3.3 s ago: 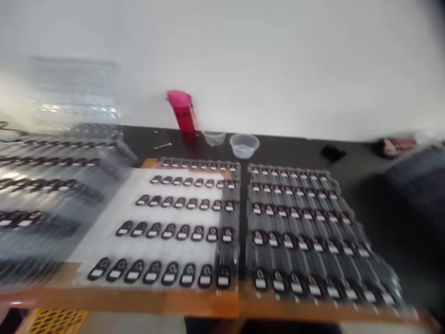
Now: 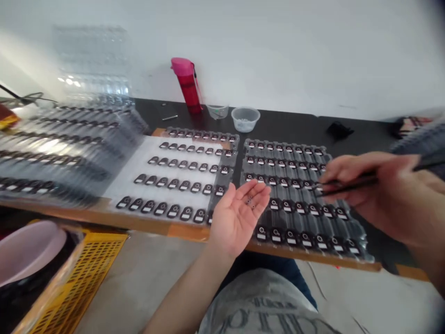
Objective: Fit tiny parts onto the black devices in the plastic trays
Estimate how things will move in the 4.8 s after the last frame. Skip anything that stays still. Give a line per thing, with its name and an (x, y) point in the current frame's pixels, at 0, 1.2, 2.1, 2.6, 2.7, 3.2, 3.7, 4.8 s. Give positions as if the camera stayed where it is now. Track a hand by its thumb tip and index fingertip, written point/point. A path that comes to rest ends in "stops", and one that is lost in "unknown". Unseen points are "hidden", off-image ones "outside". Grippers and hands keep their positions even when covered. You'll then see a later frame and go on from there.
black tweezers: hidden (330, 164) (337, 171) (336, 177) (333, 169) (330, 166) (330, 167) (326, 163)
bunch of tiny metal rings: (250, 200) (275, 186) hidden hidden hidden hidden hidden hidden
left hand: (234, 184)/(254, 182) (264, 171)/(282, 171) (272, 177)/(275, 187) (272, 177)/(278, 185) (272, 178)/(279, 182) (273, 178)/(277, 182) (272, 179)/(277, 182) (277, 179)/(281, 183)

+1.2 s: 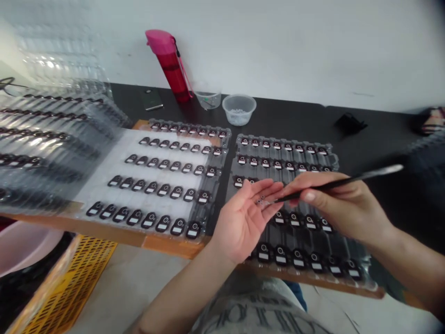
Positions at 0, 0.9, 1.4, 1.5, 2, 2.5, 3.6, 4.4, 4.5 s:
black tweezers: (332, 185) (341, 200) (339, 207) (336, 194) (333, 189) (332, 190) (328, 183) (338, 190) (341, 192)
left hand: (249, 182)/(271, 184) (259, 192)/(261, 204) (258, 191)/(265, 201) (259, 192)/(267, 198) (259, 193)/(263, 198) (258, 193)/(263, 198) (263, 196)/(267, 201) (269, 199)/(270, 202) (269, 199)/(270, 202)
right hand: (300, 196)/(293, 188) (295, 210)/(286, 200) (291, 212)/(282, 202) (293, 205)/(285, 195) (294, 198)/(286, 189) (295, 201)/(290, 192) (305, 190)/(297, 184) (304, 198)/(293, 192) (305, 200)/(295, 192)

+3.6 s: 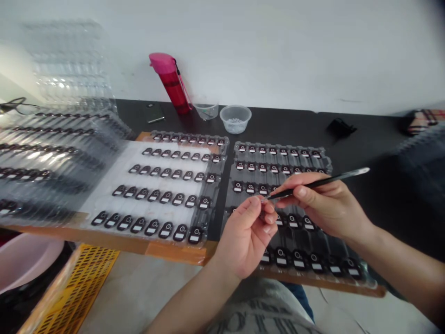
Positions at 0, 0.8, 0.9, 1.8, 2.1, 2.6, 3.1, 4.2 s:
black tweezers: (316, 184) (325, 189) (328, 191) (331, 193) (333, 192) (360, 192) (367, 155) (354, 151)
left hand: (260, 199)/(264, 203) (265, 201)/(267, 204) (265, 201)/(267, 204) (267, 208)/(267, 206) (268, 208)/(268, 207) (264, 207)/(269, 206) (272, 180)/(268, 192) (311, 154)/(314, 152)
right hand: (296, 191)/(290, 186) (297, 198)/(286, 193) (297, 200)/(288, 193) (300, 204)/(287, 198) (302, 205)/(289, 198) (326, 198)/(318, 191) (346, 149)/(343, 149) (339, 147)/(334, 147)

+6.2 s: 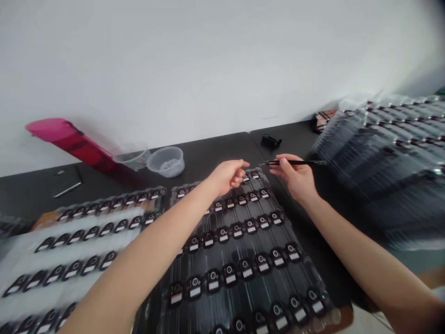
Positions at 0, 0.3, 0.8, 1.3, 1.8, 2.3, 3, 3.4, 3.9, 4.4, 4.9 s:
black tweezers: (293, 162) (278, 182) (267, 188) (267, 187) (271, 169) (270, 168) (270, 167) (270, 168) (269, 168) (275, 165) (280, 162)
left hand: (243, 163)/(251, 168) (225, 165)/(246, 179) (223, 168)/(245, 183) (224, 167)/(246, 183) (238, 171)/(237, 172) (246, 172)/(244, 174) (248, 173)/(243, 174) (248, 173)/(242, 174) (249, 174)/(242, 174) (248, 175)/(242, 174) (227, 156)/(242, 169)
right hand: (280, 161)/(278, 159) (256, 188)/(252, 184) (248, 194)/(244, 190) (250, 189)/(245, 186) (257, 170)/(255, 169) (256, 169)/(255, 169) (257, 169)/(256, 168) (257, 169)/(255, 168) (256, 169)/(255, 169) (262, 164)/(262, 164) (266, 164)/(264, 160)

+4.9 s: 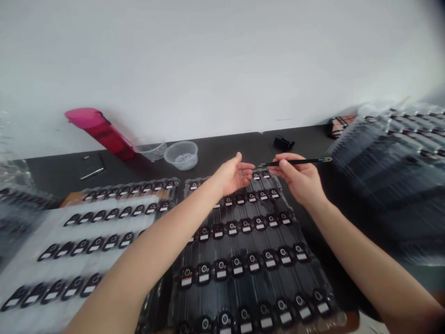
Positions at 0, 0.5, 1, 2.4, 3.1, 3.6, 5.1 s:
black tweezers: (295, 162) (275, 181) (273, 184) (263, 169) (263, 169) (262, 170) (264, 178)
left hand: (241, 154)/(255, 167) (232, 159)/(250, 176) (234, 159)/(252, 178) (249, 174)/(246, 174) (248, 175)/(246, 175) (248, 175)/(246, 175) (225, 157)/(239, 172)
right hand: (281, 163)/(278, 159) (258, 186)/(254, 183) (257, 187)/(252, 184) (253, 173)/(249, 172) (253, 173)/(249, 171) (252, 173)/(249, 172) (248, 183)/(243, 180)

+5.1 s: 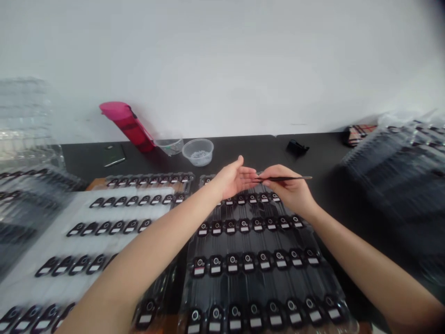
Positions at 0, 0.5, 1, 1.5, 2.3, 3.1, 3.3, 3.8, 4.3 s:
black tweezers: (283, 178) (277, 180) (287, 168) (274, 167) (268, 169) (267, 168) (267, 169) (274, 167) (291, 166)
left hand: (242, 155)/(255, 171) (244, 157)/(256, 173) (248, 159)/(254, 172) (250, 174)/(248, 173) (250, 176)/(248, 175) (251, 176)/(248, 176) (252, 176)/(248, 176) (251, 178)/(247, 176) (238, 149)/(250, 166)
right hand: (266, 181)/(261, 178) (262, 183)/(255, 180) (270, 171)/(268, 167) (260, 170)/(259, 167) (258, 173)/(255, 170) (257, 172)/(254, 170) (257, 173)/(254, 170) (262, 171)/(260, 167) (275, 167)/(272, 164)

